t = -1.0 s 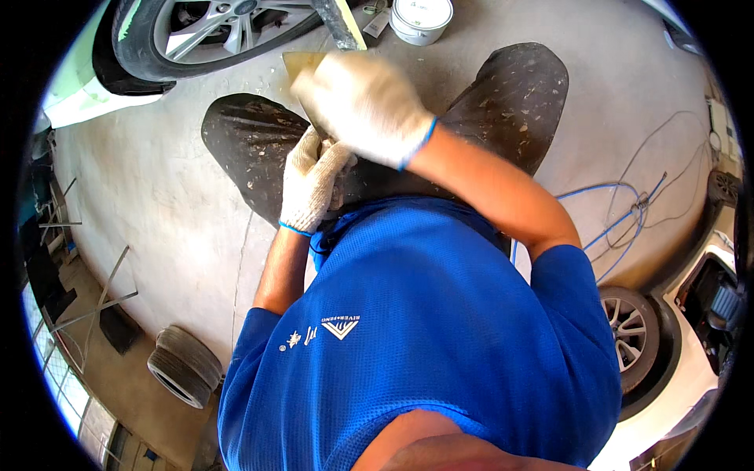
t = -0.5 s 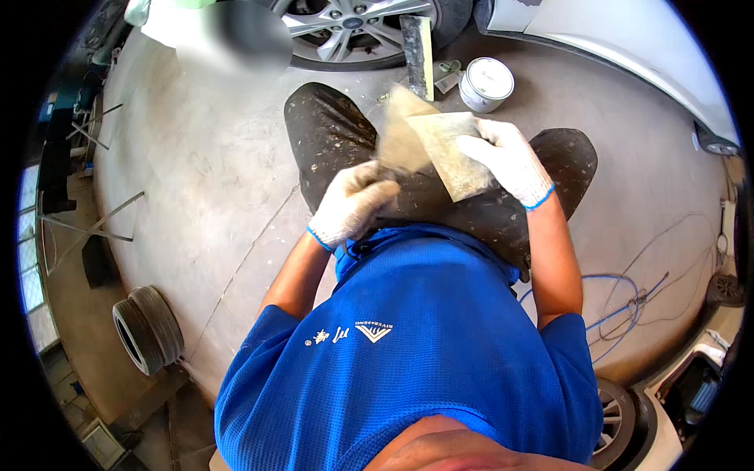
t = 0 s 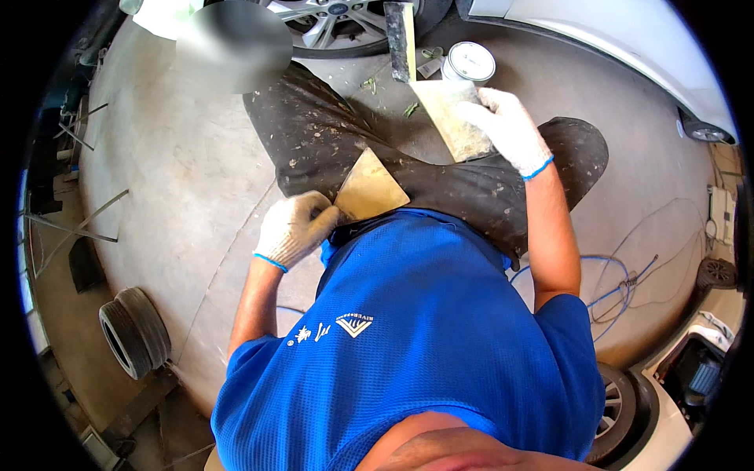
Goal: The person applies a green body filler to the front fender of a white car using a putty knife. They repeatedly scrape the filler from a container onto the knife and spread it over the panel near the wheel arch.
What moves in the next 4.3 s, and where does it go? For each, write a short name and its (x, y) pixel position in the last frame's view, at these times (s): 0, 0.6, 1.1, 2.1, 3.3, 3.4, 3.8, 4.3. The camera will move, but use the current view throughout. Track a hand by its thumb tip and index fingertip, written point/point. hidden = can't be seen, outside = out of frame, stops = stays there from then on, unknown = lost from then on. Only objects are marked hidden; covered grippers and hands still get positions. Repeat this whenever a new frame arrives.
pale rectangular filler spreader: (454, 118) (471, 69) (471, 50) (433, 41) (420, 36) (429, 45) (423, 23) (421, 32)
long black scraper with yellowish edge: (401, 41) (401, 41) (394, 55) (391, 46) (357, 32) (363, 18) (405, 48) (425, 88)
left hand: (333, 209)/(327, 209) (390, 41)/(374, 34) (390, 54)/(385, 54) (369, 58)/(364, 65) (357, 33)/(350, 40) (361, 21)/(361, 23) (415, 70)/(416, 51) (412, 100)/(418, 78)
right hand: (461, 108)/(457, 109) (479, 62)/(483, 70) (477, 48)/(482, 50) (436, 35)/(436, 35) (431, 30)/(435, 26) (442, 38)/(443, 35) (438, 12)/(441, 4) (431, 16)/(438, 8)

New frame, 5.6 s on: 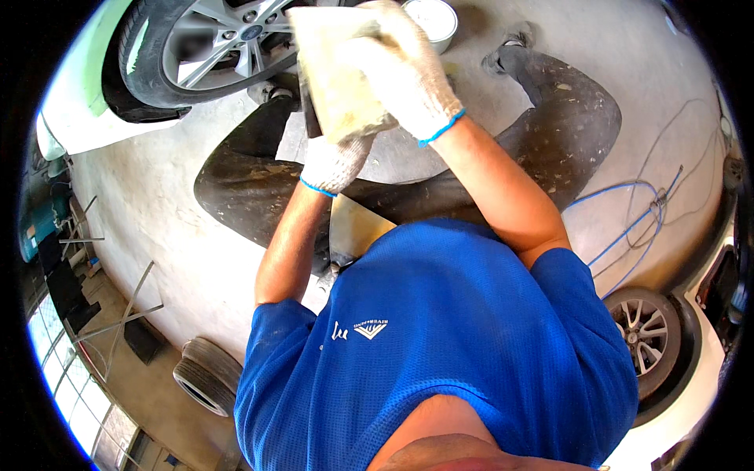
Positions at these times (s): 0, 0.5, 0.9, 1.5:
pale rectangular filler spreader: (339, 73) (397, 70) (417, 33) (350, 53)
long black scraper with yellowish edge: (311, 104) (357, 96) (324, 102) (353, 162)
left hand: (381, 116)/(368, 89) (358, 118)/(353, 114) (270, 68)/(290, 66) (352, 85)/(378, 125)
right hand: (343, 45)/(343, 27) (392, 58)/(363, 56) (418, 15)/outside (360, 19)/outside

